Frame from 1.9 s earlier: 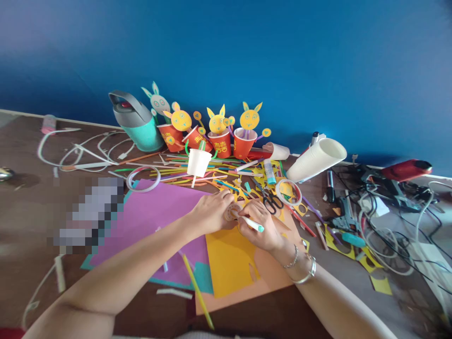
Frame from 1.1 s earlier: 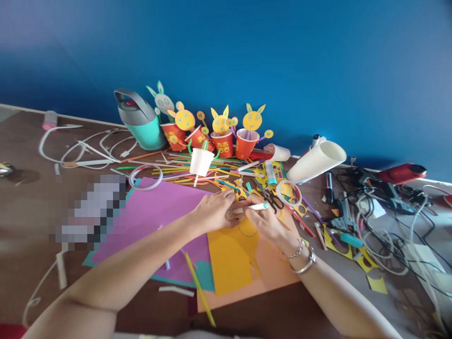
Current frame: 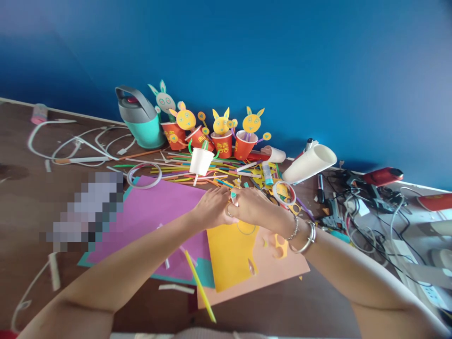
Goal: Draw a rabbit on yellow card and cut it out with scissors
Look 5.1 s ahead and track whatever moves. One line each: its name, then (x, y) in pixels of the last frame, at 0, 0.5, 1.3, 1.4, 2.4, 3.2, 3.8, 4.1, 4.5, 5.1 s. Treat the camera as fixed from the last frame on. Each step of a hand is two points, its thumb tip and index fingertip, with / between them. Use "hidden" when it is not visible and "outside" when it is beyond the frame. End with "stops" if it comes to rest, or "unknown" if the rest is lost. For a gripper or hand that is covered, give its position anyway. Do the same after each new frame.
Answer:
white marker with teal end: (234, 198) (255, 218) (248, 228) (247, 228) (248, 189) (245, 217) (262, 193) (260, 194) (259, 196) (258, 197)
small clear tape roll: (232, 211) (234, 210) (232, 209) (232, 209) (235, 210) (234, 208) (253, 192) (251, 192) (249, 193) (249, 194)
left hand: (234, 219)/(233, 204) (235, 219)/(232, 205) (234, 217)/(233, 205) (233, 217)/(233, 205) (234, 219)/(233, 203) (237, 219)/(232, 204) (226, 203)/(228, 190) (223, 205)/(228, 189) (223, 203)/(229, 190) (222, 200)/(231, 191)
right hand: (232, 205)/(233, 206) (245, 213)/(246, 215) (242, 220)/(240, 223) (243, 219)/(240, 223) (243, 194)/(248, 201) (236, 219)/(235, 204) (253, 197)/(256, 185) (252, 197)/(253, 186) (248, 200)/(252, 186) (246, 201)/(251, 188)

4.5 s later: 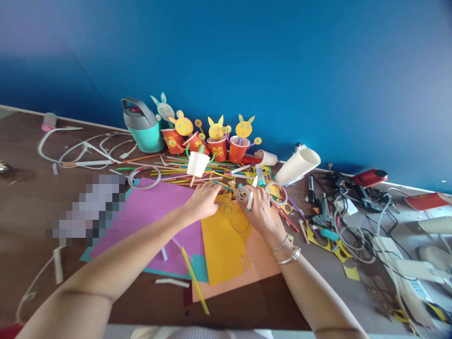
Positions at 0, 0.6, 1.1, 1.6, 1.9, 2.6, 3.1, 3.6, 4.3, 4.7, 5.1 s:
white marker with teal end: (251, 196) (251, 197) (254, 196) (251, 194) (245, 188) (252, 199) (250, 206) (248, 214) stops
small clear tape roll: (243, 194) (242, 195) (244, 194) (241, 192) (236, 189) (230, 184) stops
left hand: (218, 203)/(224, 191) (217, 200)/(225, 192) (220, 203)/(228, 196) (222, 203)/(227, 198) (221, 204)/(224, 200) (223, 205)/(227, 199) stops
right hand: (241, 200)/(246, 187) (240, 201)/(245, 189) (242, 199)/(248, 187) (241, 197)/(245, 185) (235, 194)/(238, 181) (242, 205)/(245, 191) unknown

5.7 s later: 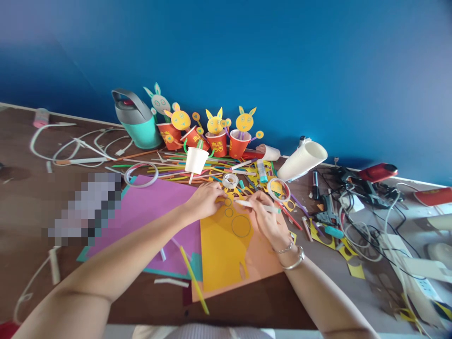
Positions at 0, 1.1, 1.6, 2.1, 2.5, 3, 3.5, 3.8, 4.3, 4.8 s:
white marker with teal end: (257, 206) (249, 195) (254, 193) (255, 189) (245, 184) stops
yellow card sheet: (224, 245) (224, 245) (224, 245) (224, 245) (224, 245) (227, 243) (237, 208) (237, 212) (236, 192) (217, 224)
black-handled scissors: hidden hidden hidden hidden hidden (256, 192) (274, 188) (270, 191) (282, 174) (271, 188)
left hand: (223, 202)/(227, 199) (229, 192)/(232, 189) (228, 191)/(230, 190) (227, 190)/(228, 184) (226, 207)/(222, 194) (229, 202)/(223, 197) (223, 181)/(215, 178) (222, 182)/(215, 179) (220, 183)/(222, 173) (222, 201)/(224, 198)
right hand: (252, 197)/(252, 205) (238, 189)/(234, 186) (250, 188)/(242, 197) (248, 183)/(240, 188) (245, 188)/(239, 177) (266, 197)/(262, 195) (276, 195)/(268, 191) (259, 189)/(257, 186) (261, 181)/(265, 172) unknown

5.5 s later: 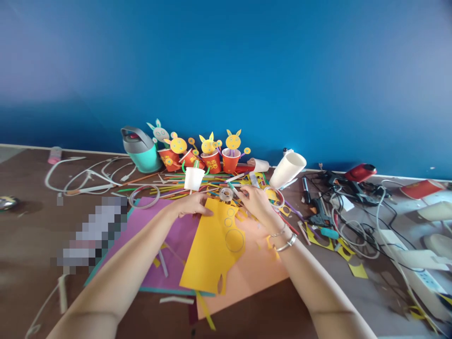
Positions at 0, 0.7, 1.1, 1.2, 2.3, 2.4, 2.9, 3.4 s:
white marker with teal end: (239, 196) (245, 186) (239, 200) (239, 199) (244, 230) (243, 230) stops
yellow card sheet: (213, 245) (215, 249) (211, 227) stops
left hand: (216, 215)/(213, 211) (216, 207)/(207, 208) (208, 191)/(203, 194) (206, 191)/(201, 194) (215, 239)/(222, 226) (215, 239)/(222, 227) (214, 238)/(222, 227) (212, 234)/(221, 227)
right hand: (242, 191)/(241, 194) (241, 183)/(239, 189) (240, 188)/(238, 193) (240, 190)/(240, 191) (232, 228)/(234, 230) (229, 229)/(235, 232) stops

